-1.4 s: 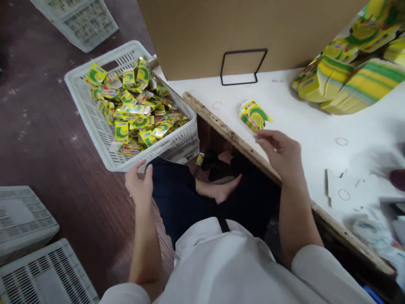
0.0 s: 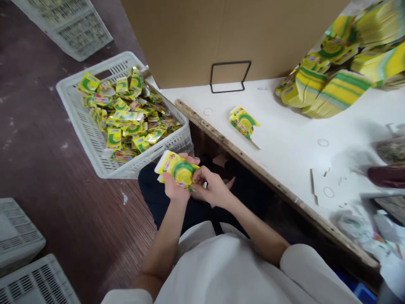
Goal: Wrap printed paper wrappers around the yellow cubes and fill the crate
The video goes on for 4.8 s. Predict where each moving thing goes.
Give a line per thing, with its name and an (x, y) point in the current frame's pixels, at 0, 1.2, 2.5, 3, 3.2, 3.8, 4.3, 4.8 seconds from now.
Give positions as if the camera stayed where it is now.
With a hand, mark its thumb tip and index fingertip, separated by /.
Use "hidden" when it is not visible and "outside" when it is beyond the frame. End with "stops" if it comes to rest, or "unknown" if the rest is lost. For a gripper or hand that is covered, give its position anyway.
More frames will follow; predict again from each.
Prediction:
yellow-green printed paper box: (177, 169) (204, 173) (201, 174) (141, 126) (138, 130) stops
yellow-green printed paper box: (244, 122) (244, 122) (244, 122) (246, 121) (243, 123) (224, 126) (177, 176) (191, 173)
left hand: (165, 172)/(185, 159) (206, 185)/(196, 166) (204, 185)/(198, 167) (175, 151)/(139, 131) (184, 159)/(167, 143) (200, 182)/(194, 158) (164, 170)/(177, 167) (182, 169)/(182, 167)
right hand: (193, 185)/(196, 180) (202, 174)/(205, 154) (204, 182)/(201, 162) (241, 137)/(242, 132) (249, 133)/(254, 130) (232, 148)/(237, 145) (185, 198)/(189, 187) (200, 176)/(198, 177)

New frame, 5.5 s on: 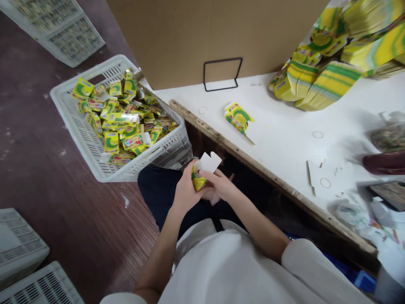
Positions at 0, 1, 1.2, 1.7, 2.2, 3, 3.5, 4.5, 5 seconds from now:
yellow-green printed paper box: (238, 117) (238, 117) (238, 117) (238, 117) (238, 117) (237, 115) (236, 112) (182, 137) (198, 132)
left hand: (210, 186)/(195, 162) (200, 188)/(195, 171) (199, 186)/(195, 169) (199, 186)/(195, 170) (200, 185)/(196, 168) (155, 135)/(150, 132) (168, 130)/(163, 125) (159, 132)/(175, 136) (178, 135)/(174, 130)
right hand: (199, 171)/(195, 160) (201, 185)/(194, 179) (201, 181)/(195, 175) (200, 183)/(196, 177) (203, 179)/(198, 164) (240, 129)/(247, 127) (238, 130)/(245, 126) (182, 166)/(189, 158) (210, 139)/(206, 142)

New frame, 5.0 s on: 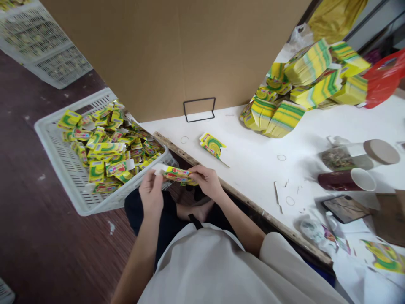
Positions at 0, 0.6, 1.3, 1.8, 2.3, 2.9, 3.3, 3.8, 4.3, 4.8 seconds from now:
yellow-green printed paper box: (175, 174) (192, 186) (180, 181) (181, 182) (182, 181) (128, 137) (135, 132) stops
yellow-green printed paper box: (212, 144) (212, 144) (212, 144) (212, 144) (212, 144) (212, 144) (213, 144) (157, 179) (176, 171) (189, 177)
left hand: (160, 174)/(157, 167) (191, 192)/(185, 174) (183, 190)/(177, 176) (185, 192)/(180, 176) (186, 192)/(181, 175) (157, 161)/(124, 144) (175, 180)/(166, 170) (150, 174)/(168, 165) (163, 173)/(164, 165) (192, 190)/(182, 170)
right hand: (189, 174)/(186, 175) (186, 181)/(180, 172) (187, 182)/(179, 170) (187, 188)/(181, 181) (190, 188)/(184, 182) (213, 151)/(219, 149) (215, 153)/(221, 151) (171, 200)/(176, 185) (193, 173)/(189, 172) (192, 171)/(195, 155)

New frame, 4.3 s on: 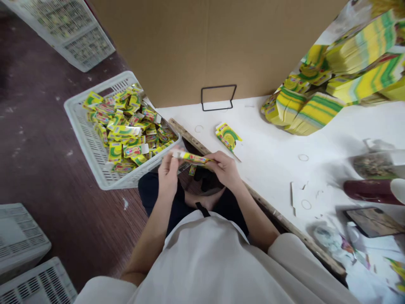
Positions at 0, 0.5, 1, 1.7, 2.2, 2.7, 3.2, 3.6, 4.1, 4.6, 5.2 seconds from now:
yellow-green printed paper box: (190, 158) (201, 166) (195, 171) (197, 166) (157, 135) (166, 140) stops
yellow-green printed paper box: (228, 136) (228, 136) (228, 136) (228, 136) (227, 136) (227, 133) (176, 167) (192, 162) (197, 167) (199, 169) (196, 172)
left hand: (177, 159)/(177, 151) (202, 179)/(194, 159) unknown
right hand: (205, 162)/(201, 162) (205, 160)/(209, 144) (198, 172)/(188, 158) (200, 171)/(197, 155) (229, 147)/(235, 142) (227, 146)/(233, 142) (181, 186)/(187, 175) (203, 164)/(201, 165) (202, 168)/(204, 149) (195, 174)/(190, 156) (200, 176)/(194, 173)

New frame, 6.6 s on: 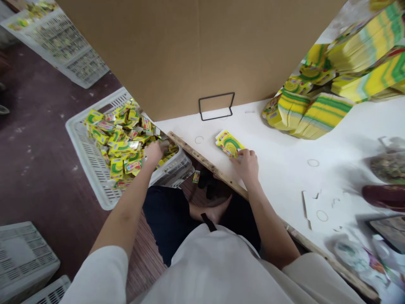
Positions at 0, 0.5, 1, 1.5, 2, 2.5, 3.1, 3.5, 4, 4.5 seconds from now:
yellow-green printed paper box: hidden hidden hidden (201, 155) (176, 183) (179, 180) (183, 179) (186, 178) (176, 180) (180, 183)
yellow-green printed paper box: (230, 144) (229, 143) (229, 144) (203, 154) (177, 183) (180, 179) (213, 153) (232, 144) (231, 148) (231, 148)
left hand: (166, 148)/(161, 144) (165, 143)/(163, 144) (169, 154)/(169, 151) (177, 186)/(180, 162) (163, 179)/(180, 171) (153, 177)/(179, 162) unknown
right hand: (233, 158)/(238, 154) (232, 157)/(237, 153) (233, 158)/(237, 153) (215, 168)/(218, 166) (185, 203)/(189, 193) (191, 198)/(194, 191) (226, 164)/(229, 162) (237, 156)/(243, 153) (190, 193)/(191, 187) (191, 195)/(200, 187)

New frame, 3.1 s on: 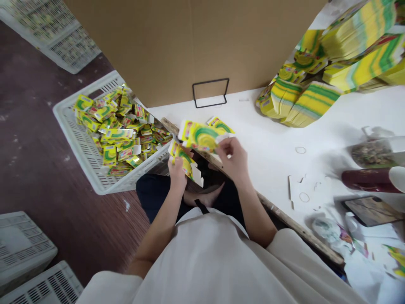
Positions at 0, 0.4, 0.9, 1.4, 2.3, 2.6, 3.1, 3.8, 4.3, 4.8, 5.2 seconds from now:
yellow-green printed paper box: (174, 163) (177, 163) (166, 163) (170, 165) (171, 165) (182, 159) (194, 159) (198, 167) (189, 165) (184, 155) hidden
yellow-green printed paper box: (202, 137) (222, 131) stops
right hand: (215, 149)/(218, 147) (227, 143)/(233, 139) (181, 177)/(181, 171) (181, 177)/(190, 170) (177, 183)/(182, 168) (195, 160)/(193, 162) (196, 163)/(197, 144) (193, 172)/(187, 150) (197, 169)/(188, 161) (199, 165)/(201, 148) (227, 146)/(231, 142)

